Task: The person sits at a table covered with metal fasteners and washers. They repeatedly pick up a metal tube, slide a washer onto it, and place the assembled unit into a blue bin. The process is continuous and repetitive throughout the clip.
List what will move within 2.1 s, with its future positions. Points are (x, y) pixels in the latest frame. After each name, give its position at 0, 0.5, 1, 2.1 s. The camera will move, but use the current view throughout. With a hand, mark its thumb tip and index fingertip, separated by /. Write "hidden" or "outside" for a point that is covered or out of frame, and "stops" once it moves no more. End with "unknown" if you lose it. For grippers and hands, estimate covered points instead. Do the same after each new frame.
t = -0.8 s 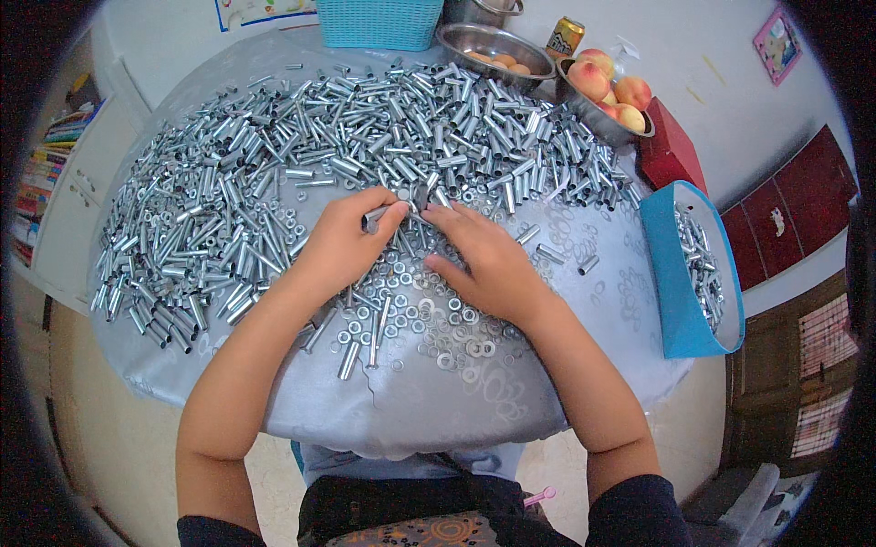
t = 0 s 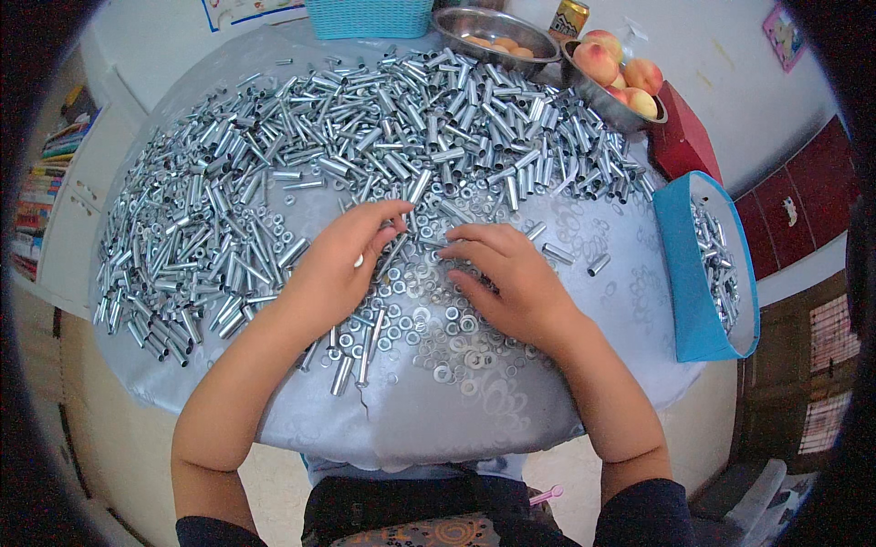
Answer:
silver bolt with metal sleeve: (372, 250) hidden hidden (418, 259)
left hand: (386, 238)/(406, 205) (420, 286)/(447, 216) (417, 297)/(451, 234) (426, 277)/(435, 236)
right hand: (461, 278)/(452, 252) (416, 325)/(423, 292) (416, 313)/(419, 290) (478, 252)/(471, 232)

